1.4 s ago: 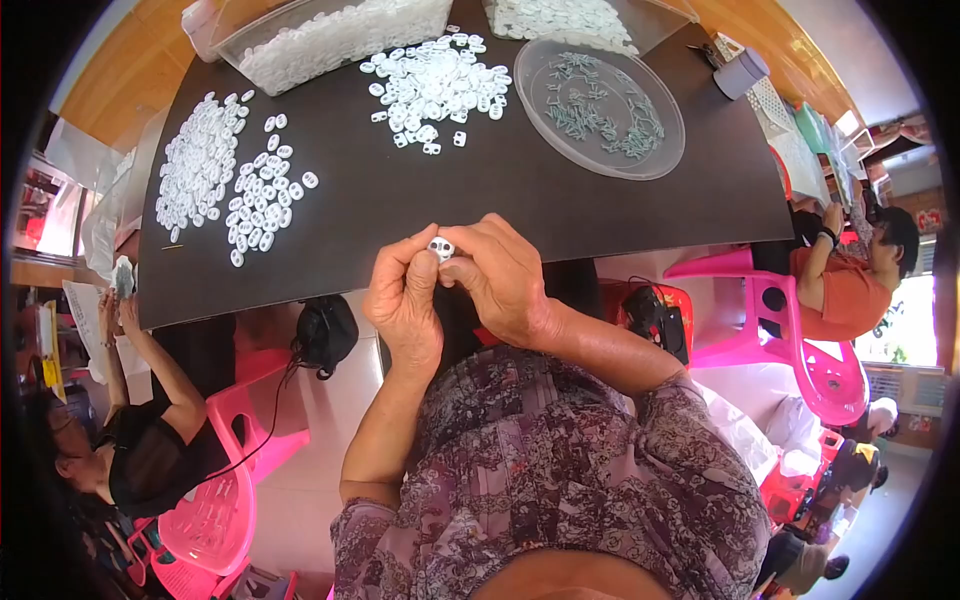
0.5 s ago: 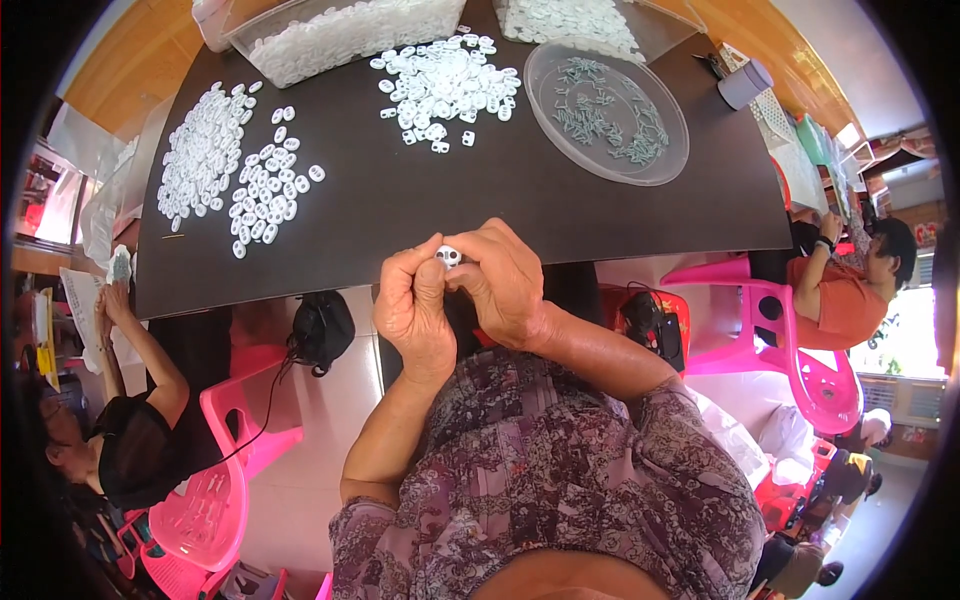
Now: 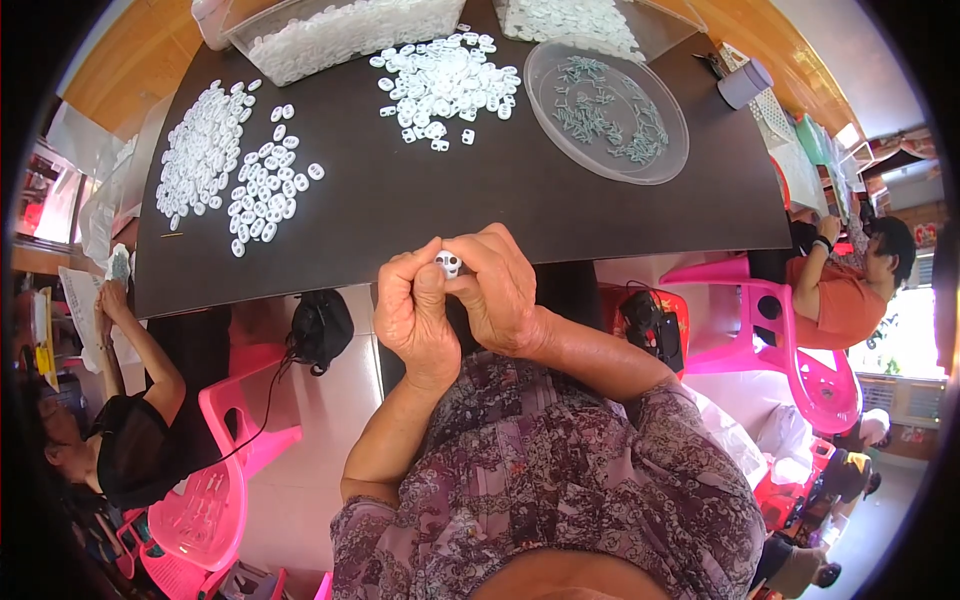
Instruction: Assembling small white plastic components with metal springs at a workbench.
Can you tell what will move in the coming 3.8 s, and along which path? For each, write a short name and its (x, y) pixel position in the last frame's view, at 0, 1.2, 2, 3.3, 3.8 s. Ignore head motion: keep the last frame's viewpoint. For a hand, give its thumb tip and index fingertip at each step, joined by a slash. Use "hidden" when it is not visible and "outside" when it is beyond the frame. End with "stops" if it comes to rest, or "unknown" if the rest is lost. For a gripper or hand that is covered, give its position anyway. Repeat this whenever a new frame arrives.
white plastic cord lock plunger: hidden hidden hidden (476, 190) (498, 232)
left hand: (432, 267)/(435, 246) (433, 261)/(435, 239) (433, 165)/(438, 149) (475, 198)/(470, 188) (493, 227)/(495, 222)
right hand: (445, 276)/(453, 243) (452, 263)/(456, 241) outside (562, 113)/(564, 111) (597, 146)/(594, 141)

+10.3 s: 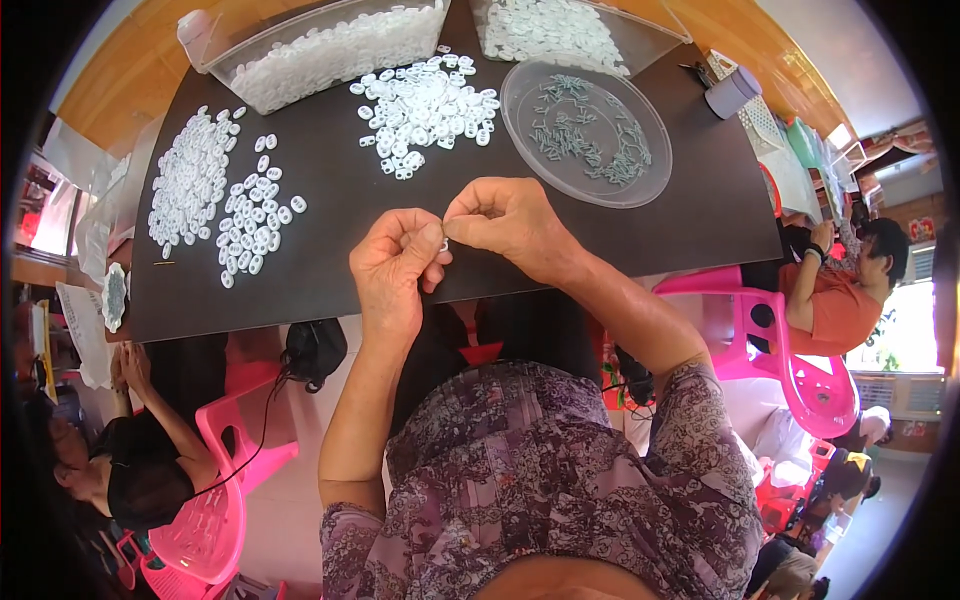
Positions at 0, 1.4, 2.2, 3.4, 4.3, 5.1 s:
white plastic cord lock plunger: (444, 243) (427, 244) (431, 256) (429, 264) (427, 268) (410, 247)
small metal spring: (444, 225) (438, 164) (450, 242) (438, 260) hidden (421, 241)
left hand: (434, 222)/(437, 226) (421, 222)/(422, 227) (432, 253)/(434, 242) (434, 265)/(438, 264) (428, 273)/(431, 265) (405, 247)/(411, 237)
right hand: (452, 227)/(453, 226) (456, 183)/(455, 170) (462, 236)/(459, 232) (450, 260)/(450, 263) (444, 267)/(445, 271) (444, 175)/(435, 162)

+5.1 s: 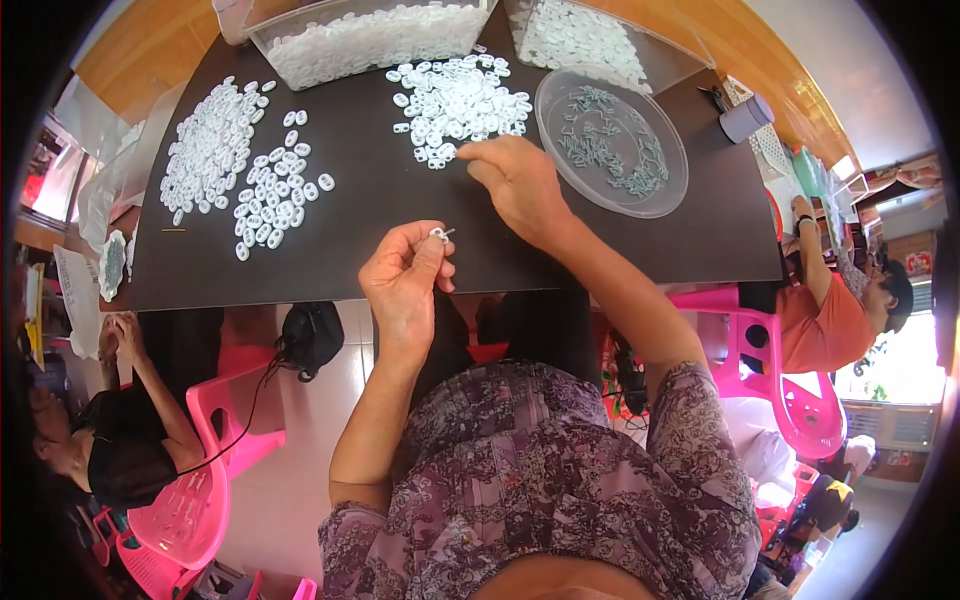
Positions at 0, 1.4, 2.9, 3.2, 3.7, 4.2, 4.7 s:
white oval cord lock shell: hidden hidden hidden hidden hidden (465, 207) (464, 239)
right hand: (475, 169)/(467, 156) (449, 143)/(436, 137) (489, 143)/(485, 135) (458, 140)/(456, 135) (453, 154)/(452, 149) (477, 211)/(462, 190) (472, 240)/(467, 229)

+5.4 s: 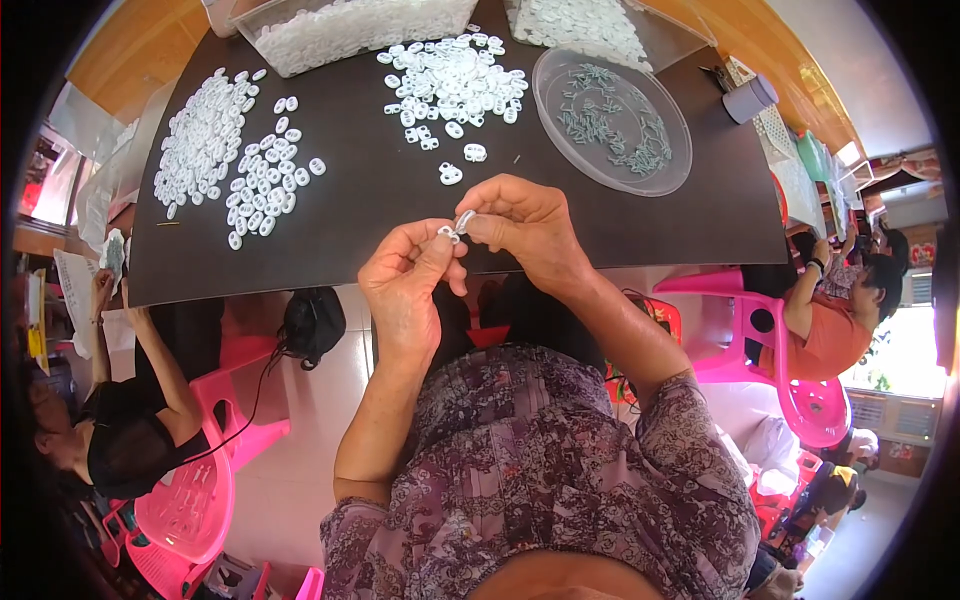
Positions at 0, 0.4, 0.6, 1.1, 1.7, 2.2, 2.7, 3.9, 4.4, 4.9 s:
white oval cord lock shell: (465, 220) (463, 220) (464, 218) (458, 222) (454, 221) (454, 223) (455, 221) (455, 229) (445, 235) (442, 234)
left hand: (443, 232)/(450, 226) (439, 234)/(444, 224) (437, 235)/(442, 225) (439, 237)/(442, 229) (443, 232)/(448, 223) (451, 235)/(447, 210) (451, 229)/(450, 205) (443, 234)/(444, 211) (430, 242)/(429, 225) (423, 242)/(424, 224)
right hand: (471, 223)/(462, 209) (472, 223)/(461, 209) (474, 217)/(464, 208) (470, 222)/(460, 210) (469, 224)/(460, 210) (473, 219)/(462, 212) (474, 222)/(463, 211) (461, 251)/(462, 221) (454, 250)/(450, 218) (452, 250)/(451, 217)

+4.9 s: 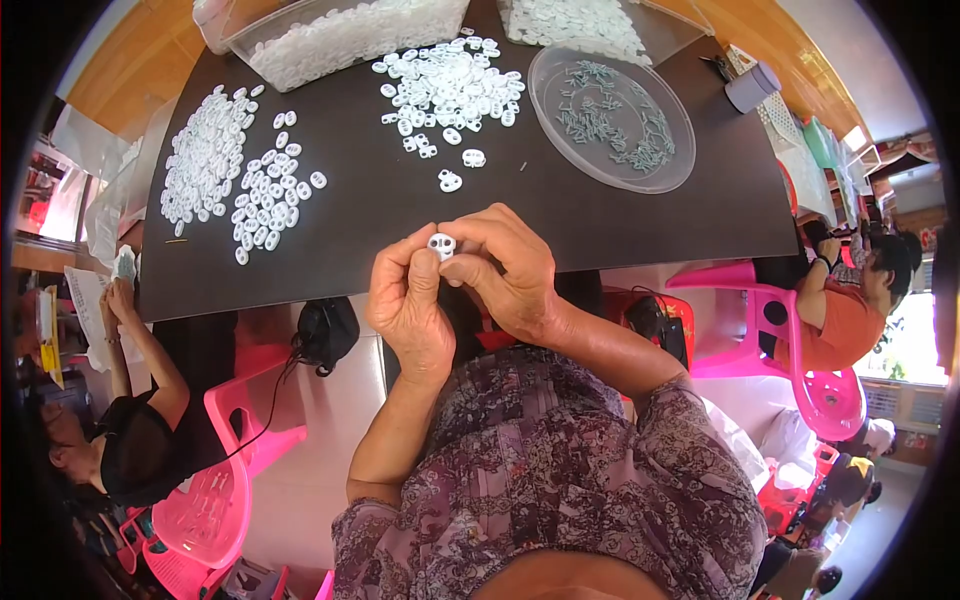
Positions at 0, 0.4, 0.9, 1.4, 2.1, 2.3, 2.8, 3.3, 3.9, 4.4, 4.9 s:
white oval cord lock shell: (441, 243) (436, 247) (442, 254) (438, 268) (484, 233) (531, 173) hidden hidden hidden hidden hidden
left hand: (423, 252)/(423, 233) (415, 255)/(419, 236) (419, 267)/(424, 245) (427, 281)/(431, 260) (450, 251)/(441, 221) (441, 235)/(436, 216) (474, 185)/(478, 173) (524, 179)/(525, 176) (472, 209)/(472, 205) (423, 199)/(417, 194) (470, 209)/(473, 223)
right hand: (452, 258)/(449, 226) (444, 264)/(445, 232) (442, 264)/(449, 240) (441, 272)/(446, 252) (494, 232)/(495, 216) (542, 174)/(542, 159) outside (576, 116)/(573, 110) (537, 176)/(539, 168) (525, 170)/(531, 165) (491, 222)/(497, 223)

